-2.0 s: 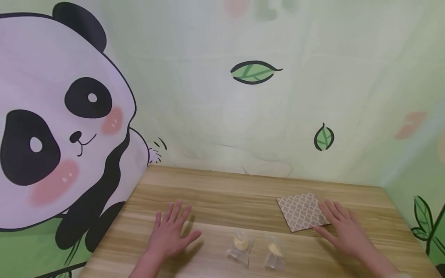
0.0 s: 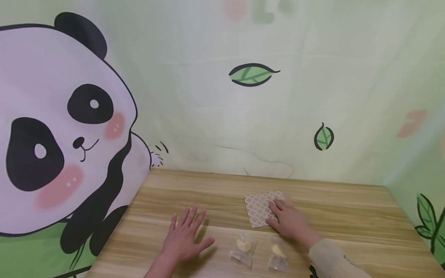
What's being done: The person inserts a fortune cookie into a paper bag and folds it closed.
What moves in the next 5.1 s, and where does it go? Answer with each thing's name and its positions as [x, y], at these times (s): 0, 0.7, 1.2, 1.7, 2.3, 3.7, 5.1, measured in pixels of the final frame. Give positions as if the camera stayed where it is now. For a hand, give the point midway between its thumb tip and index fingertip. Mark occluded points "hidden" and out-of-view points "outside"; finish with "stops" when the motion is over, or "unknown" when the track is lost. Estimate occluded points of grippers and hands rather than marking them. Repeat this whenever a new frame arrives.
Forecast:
patterned paper bag: [267, 208] [265, 210] [264, 210] [246, 209] [244, 211] [248, 213] [248, 211]
right hand: [263, 206] [267, 203] [266, 208] [250, 207] [256, 204] [267, 208] [263, 208]

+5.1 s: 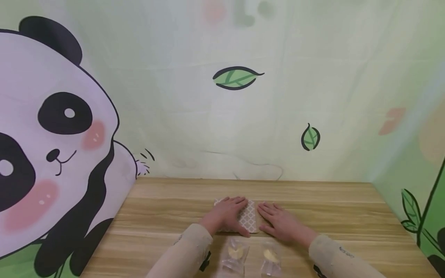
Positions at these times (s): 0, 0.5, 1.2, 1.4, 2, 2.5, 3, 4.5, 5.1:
patterned paper bag: [238, 215] [239, 216] [240, 214] [240, 214] [238, 214] [223, 214] [213, 215] [207, 218] [207, 218]
fortune cookie in clear wrapper: [236, 255] [236, 255] [236, 255] [236, 255] [236, 255] [236, 255] [236, 255] [241, 238] [239, 236]
left hand: [244, 210] [245, 209] [243, 208] [243, 208] [238, 207] [226, 206] [217, 207] [212, 210] [212, 210]

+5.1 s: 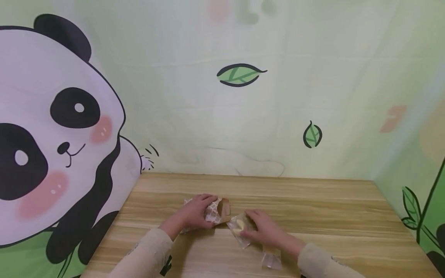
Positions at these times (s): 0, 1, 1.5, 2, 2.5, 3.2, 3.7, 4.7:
patterned paper bag: [209, 212] [212, 214] [220, 215] [226, 218] [228, 219] [229, 219] [230, 219] [232, 218]
fortune cookie in clear wrapper: [241, 230] [244, 227] [249, 215] [249, 214] [249, 216] [249, 215] [248, 213] [246, 213]
left hand: [214, 205] [215, 207] [224, 209] [231, 211] [232, 211] [233, 212] [234, 211] [235, 209]
right hand: [239, 215] [242, 218] [247, 210] [246, 208] [245, 207] [248, 205] stops

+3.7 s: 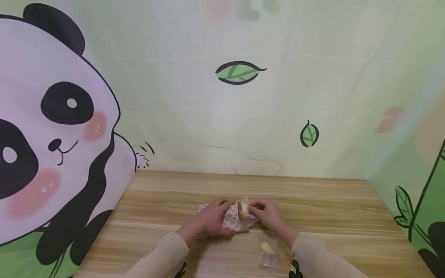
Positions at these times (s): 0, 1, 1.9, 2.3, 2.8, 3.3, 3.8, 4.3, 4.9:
fortune cookie in clear wrapper: [268, 250] [268, 250] [268, 250] [268, 250] [268, 250] [266, 242] [267, 240] stops
left hand: [231, 210] [232, 208] [232, 205] [229, 201] [231, 203] [232, 208] stops
right hand: [244, 202] [244, 202] [245, 200] [261, 214] [259, 234] [257, 232] [263, 219] [262, 222] [258, 226]

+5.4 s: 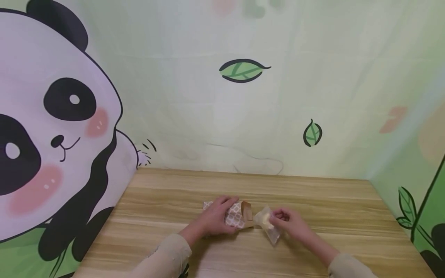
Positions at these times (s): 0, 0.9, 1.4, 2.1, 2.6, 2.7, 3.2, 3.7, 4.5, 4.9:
patterned paper bag: [232, 215] [235, 217] [235, 217] [234, 217] [235, 218] [236, 218] [236, 220] [237, 219] [242, 215] [242, 213]
fortune cookie in clear wrapper: [268, 223] [255, 208] [250, 210] [249, 210] [249, 210] [249, 210] hidden hidden hidden hidden
left hand: [234, 207] [238, 209] [238, 209] [237, 209] [239, 209] [239, 209] [241, 212] [242, 211] [245, 202] [244, 200]
right hand: [263, 212] [250, 199] [246, 203] [247, 206] [247, 206] [248, 203] [248, 202] [249, 200] [254, 200] [253, 198]

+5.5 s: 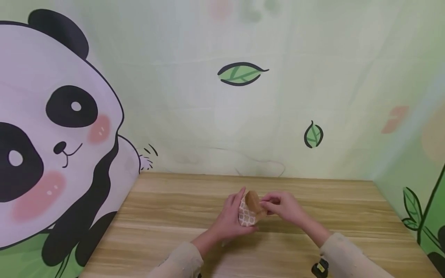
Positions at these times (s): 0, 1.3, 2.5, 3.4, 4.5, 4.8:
patterned paper bag: [245, 216] [244, 218] [253, 225] [249, 225] [254, 224] [255, 224]
left hand: [246, 201] [246, 202] [241, 194] [238, 196] [235, 198] [235, 199]
right hand: [255, 199] [250, 212] [261, 197] [262, 203] stops

